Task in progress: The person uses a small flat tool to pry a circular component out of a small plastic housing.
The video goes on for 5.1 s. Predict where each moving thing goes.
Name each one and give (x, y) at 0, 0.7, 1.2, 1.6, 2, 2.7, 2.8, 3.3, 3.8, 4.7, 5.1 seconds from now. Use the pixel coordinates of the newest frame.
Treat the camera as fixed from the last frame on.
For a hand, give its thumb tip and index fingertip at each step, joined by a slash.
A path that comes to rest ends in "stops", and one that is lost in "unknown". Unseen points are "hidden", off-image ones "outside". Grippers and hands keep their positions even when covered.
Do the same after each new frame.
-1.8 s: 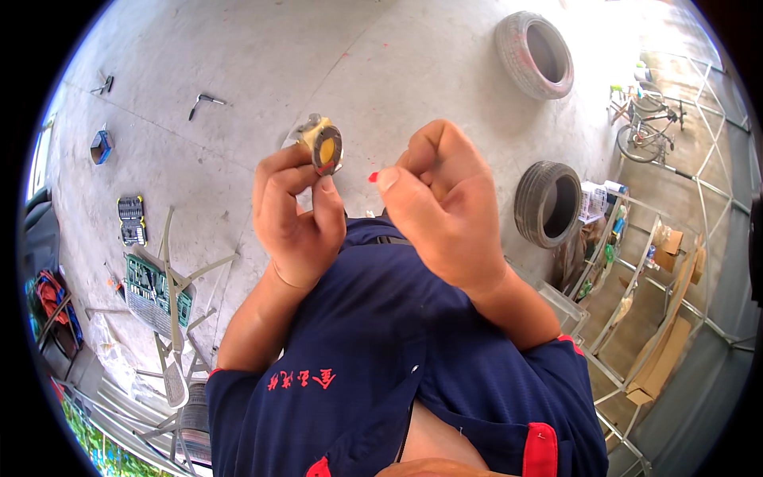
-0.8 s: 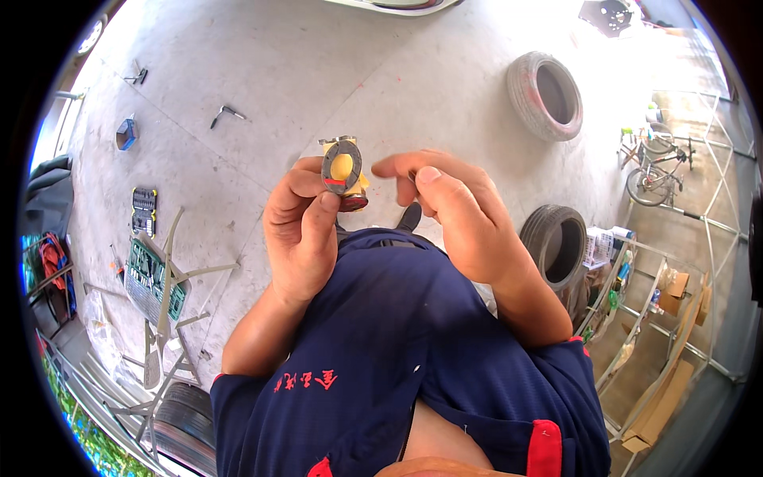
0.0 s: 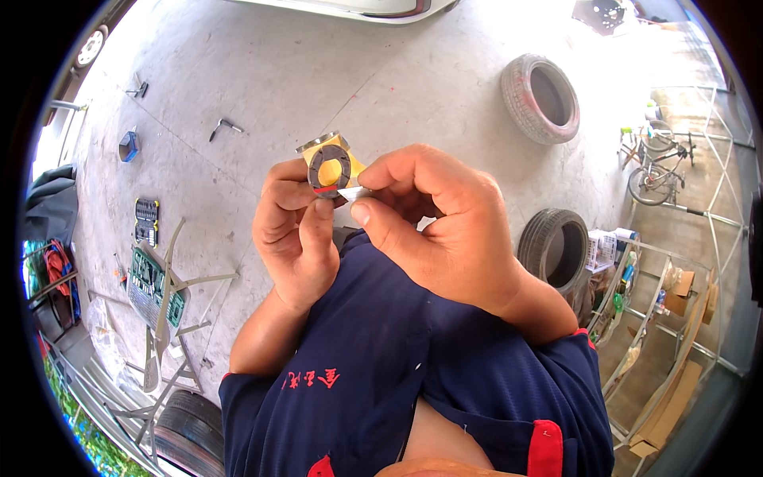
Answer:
ring-shaped parts on yellow tape: (329, 167) (323, 175) (321, 175) (316, 175) (319, 178) (318, 180) (319, 181) (308, 164) (344, 174) (355, 189) (361, 196)
flat metal utility blade: (354, 193) (346, 201) (350, 206) (366, 199) (356, 198) (352, 200) (353, 200) (394, 242) (412, 189) (412, 187) (402, 199)
left hand: (321, 199)/(323, 204) (316, 209)/(316, 213) (321, 204)/(315, 209) (323, 200)/(313, 203) (323, 205)/(314, 208) (324, 205)/(316, 208) (325, 204)/(318, 208) (318, 193)/(312, 196) (313, 170)/(323, 179) (352, 208)/(363, 176) (361, 219)/(371, 191)
right hand: (364, 208)/(373, 190) (359, 215)/(368, 201) (354, 220)/(361, 205) (375, 209)/(373, 192) (355, 214)/(363, 193) (351, 215)/(361, 196) (350, 217)/(362, 194) (367, 251)/(376, 226) (378, 194)/(377, 192) (405, 203)/(383, 182) (407, 214)/(401, 195)

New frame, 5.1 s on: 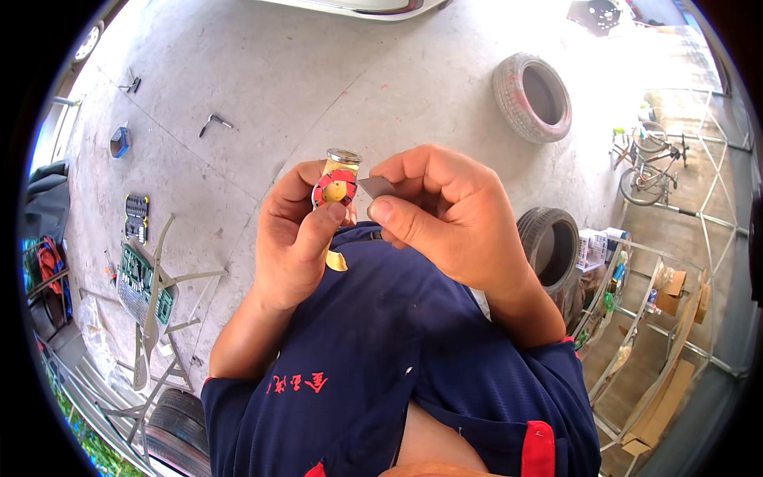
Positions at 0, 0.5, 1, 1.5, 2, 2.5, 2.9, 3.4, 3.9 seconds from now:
ring-shaped parts on yellow tape: (337, 186) (331, 197) (328, 200) (331, 186) (329, 183) (326, 187) (327, 188) (318, 177) (316, 179)
flat metal utility blade: (377, 187) (370, 198) (365, 201) (373, 191) (381, 181) (376, 183) (373, 185) (375, 207) (407, 189)
left hand: (337, 209)/(348, 181) (330, 217)/(341, 188) (329, 220)/(337, 192) (335, 202)/(339, 174) (334, 202)/(340, 177) (331, 204)/(337, 181) (333, 204)/(337, 184) (329, 197)/(322, 189) (318, 193)/(327, 171)
right hand: (381, 203)/(376, 183) (372, 214)/(371, 199) (368, 218)/(365, 199) (368, 210)/(356, 201) (373, 187)/(375, 172) (363, 193)/(371, 180) (360, 194)/(370, 183) (343, 215)/(364, 211) (385, 198)/(381, 186)

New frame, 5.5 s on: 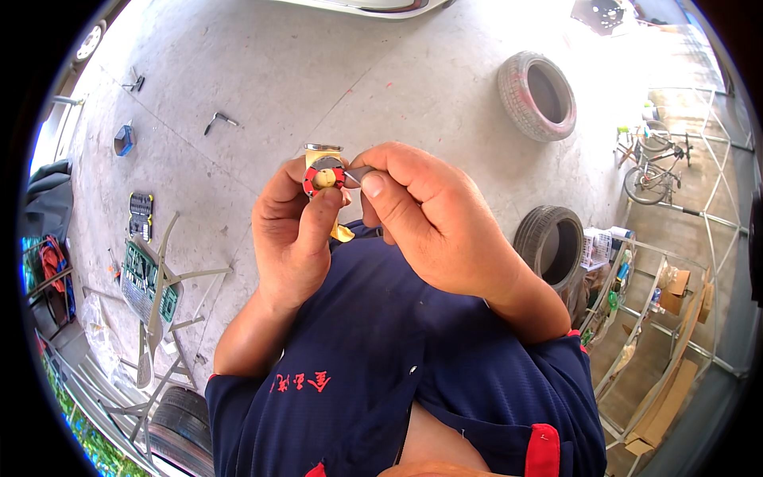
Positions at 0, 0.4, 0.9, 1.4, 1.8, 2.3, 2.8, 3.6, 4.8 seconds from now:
ring-shaped parts on yellow tape: (324, 174) (324, 173) (319, 161) (322, 162) (321, 163) (344, 169) (341, 151) (367, 165) (342, 161)
flat metal utility blade: (359, 175) (360, 171) (363, 164) (367, 157) (365, 161) (383, 179) (432, 163) (427, 169) (382, 164)
left hand: (332, 195)/(336, 170) (332, 189)/(339, 168) (333, 172)/(335, 156) (333, 178)/(333, 156) (333, 177)/(333, 162) (355, 184)/(353, 172) (342, 166)/(346, 155) (362, 194)/(372, 178) (340, 182)/(340, 184)
right hand: (369, 178)/(366, 192) (367, 181)/(365, 186) (370, 181)/(353, 159) (364, 163)/(367, 158) (351, 170)/(369, 173) (374, 175)/(400, 179) (417, 168)/(421, 170) (391, 178)/(388, 176) (389, 172)/(386, 173)

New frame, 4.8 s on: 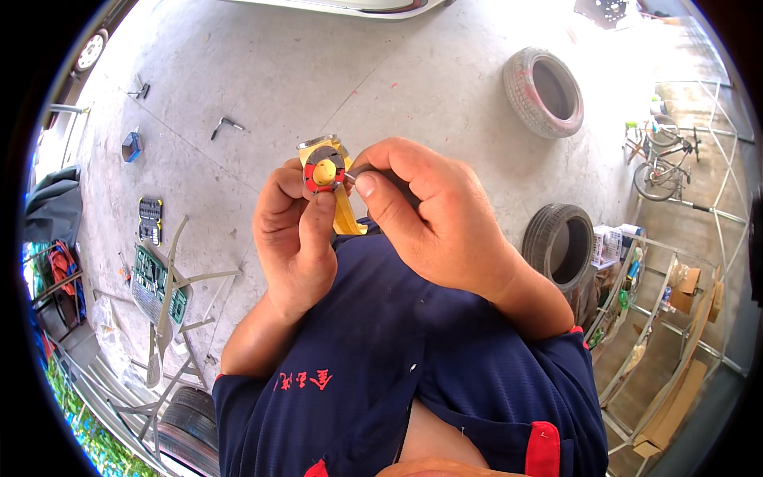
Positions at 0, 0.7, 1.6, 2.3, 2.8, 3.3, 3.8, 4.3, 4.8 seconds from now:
ring-shaped parts on yellow tape: (324, 171) (324, 167) (311, 168) (310, 172) (313, 173) (313, 173) (305, 168) (320, 171) (359, 197)
flat metal utility blade: (361, 173) (362, 170) (364, 166) (353, 166) (353, 171) (350, 181) (398, 183) (429, 167) (433, 160)
left hand: (323, 191)/(323, 194) (323, 190)/(322, 193) (314, 190)/(314, 190) (314, 197)/(310, 195) (315, 196)/(309, 200) (319, 199)/(312, 202) (306, 190)/(308, 193) (307, 190)/(315, 189) (334, 207)/(340, 210)
right hand: (367, 181)/(366, 181) (368, 180)/(364, 180) (363, 177)/(362, 171) (350, 175)/(357, 175) (344, 179)/(352, 172) (338, 189)/(359, 185) (385, 187)/(394, 192) (415, 171)/(411, 162) (436, 169)/(431, 156)

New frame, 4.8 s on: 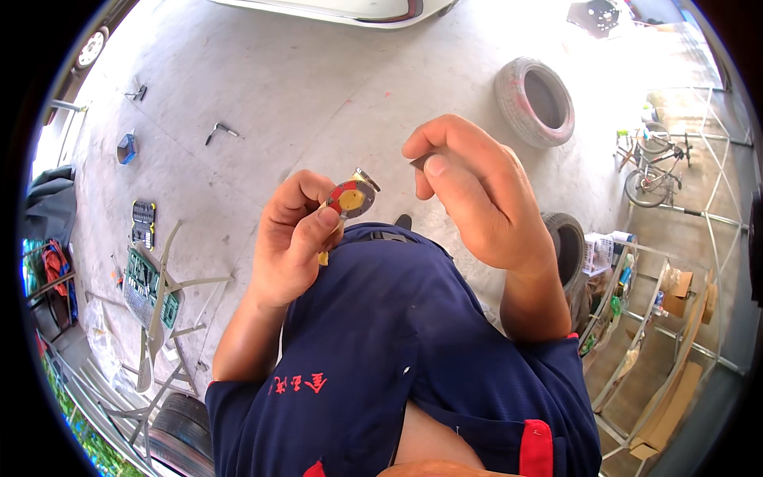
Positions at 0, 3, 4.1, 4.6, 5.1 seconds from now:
ring-shaped parts on yellow tape: (352, 197) (335, 194) (336, 188) (335, 192) (332, 196)
flat metal utility blade: (423, 161) hidden (374, 178) (373, 181) (370, 188)
left hand: (328, 206)/(333, 210) (315, 211)/(308, 221) (318, 209)/(310, 213) (318, 213)/(308, 219) (316, 219)/(306, 225)

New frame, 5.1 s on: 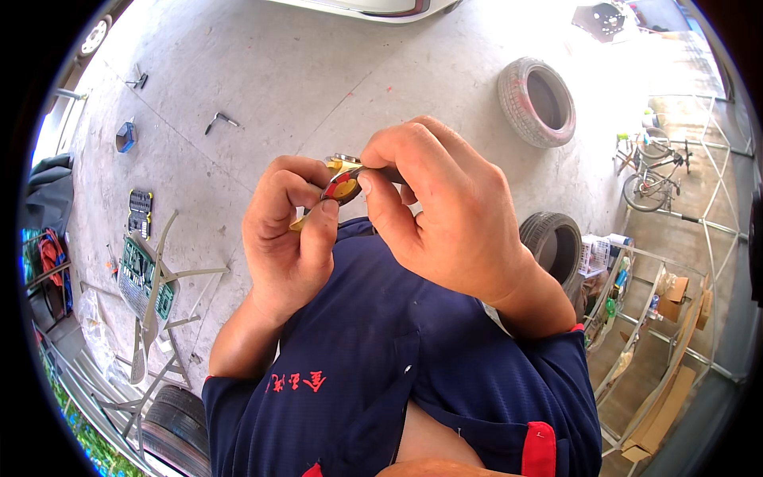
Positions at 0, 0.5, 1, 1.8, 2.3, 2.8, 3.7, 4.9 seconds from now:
ring-shaped parts on yellow tape: (342, 182) (340, 185) (338, 182) (335, 159) (312, 148) (247, 149) (318, 140) (358, 145)
flat metal utility blade: (386, 174) (383, 177) (373, 176) (467, 152) (357, 175) (279, 152) (380, 152) (400, 170)
left hand: (325, 205)/(314, 211) (322, 208)/(311, 215) (328, 206)/(317, 213) (313, 171)/(319, 177) (294, 169)/(304, 175) (246, 169)/(251, 164) (320, 170)/(322, 179) (358, 178)/(357, 183)
right hand: (378, 174)/(379, 161) (375, 176)/(376, 166) (369, 177)/(380, 170) (443, 170)/(444, 152) (320, 189)/(322, 162) (257, 165)/(253, 149) (343, 170)/(330, 142) (397, 185)/(414, 171)

